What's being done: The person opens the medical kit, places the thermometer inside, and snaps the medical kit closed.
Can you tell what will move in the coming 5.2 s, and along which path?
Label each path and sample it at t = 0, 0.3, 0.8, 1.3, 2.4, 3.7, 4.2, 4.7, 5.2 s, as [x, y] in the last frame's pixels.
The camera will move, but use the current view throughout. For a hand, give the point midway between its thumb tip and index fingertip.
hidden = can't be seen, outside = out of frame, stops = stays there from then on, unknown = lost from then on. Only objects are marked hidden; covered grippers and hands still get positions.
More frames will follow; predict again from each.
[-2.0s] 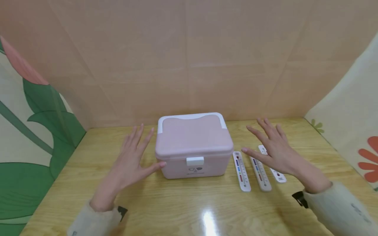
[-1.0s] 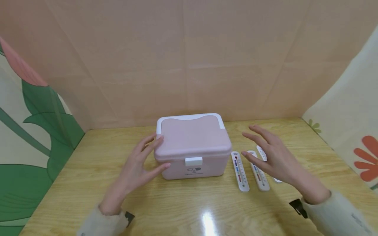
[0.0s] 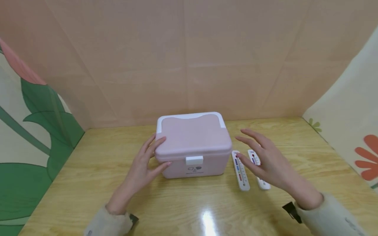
right hand: [243, 147] [239, 146] [224, 156] [201, 166] [201, 161] stops

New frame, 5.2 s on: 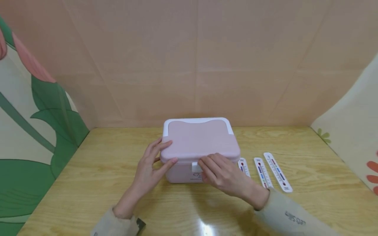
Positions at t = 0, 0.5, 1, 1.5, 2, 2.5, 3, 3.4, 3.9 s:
right hand: [208, 166] [208, 167] [208, 166] [208, 167] [209, 171] [212, 177] [211, 183] [211, 181] [214, 179]

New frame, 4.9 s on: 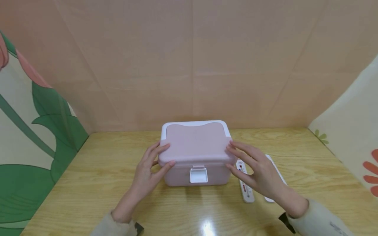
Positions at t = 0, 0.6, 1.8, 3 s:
left hand: [178, 154] [178, 154] [179, 154] [174, 140]
right hand: [235, 158] [238, 154] [237, 151] [241, 140]

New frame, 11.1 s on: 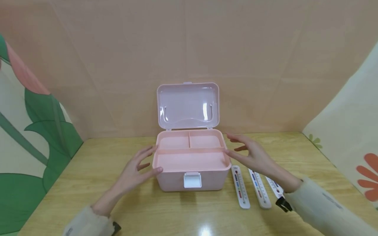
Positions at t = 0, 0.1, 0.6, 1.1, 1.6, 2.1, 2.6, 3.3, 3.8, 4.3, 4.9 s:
white thermometer: [260, 187] [260, 187] [260, 187] [260, 187] [260, 187] [260, 187] [260, 187] [260, 187] [260, 187] [258, 183] [259, 179]
right hand: [234, 143] [235, 145] [241, 152] [252, 163] [257, 172] [261, 180] [264, 186] [264, 191] [265, 195] [269, 191] [268, 183]

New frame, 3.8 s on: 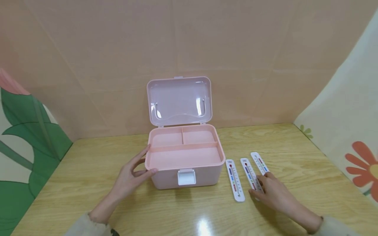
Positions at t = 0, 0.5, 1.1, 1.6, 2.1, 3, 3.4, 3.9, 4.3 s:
white thermometer: [252, 178] [252, 176] [253, 173] [255, 171] [256, 166] [255, 155] [254, 146] [247, 138] [238, 134]
right hand: [259, 188] [263, 183] [262, 176] [263, 172] [264, 168] [263, 157] [263, 148] [257, 141] [248, 137]

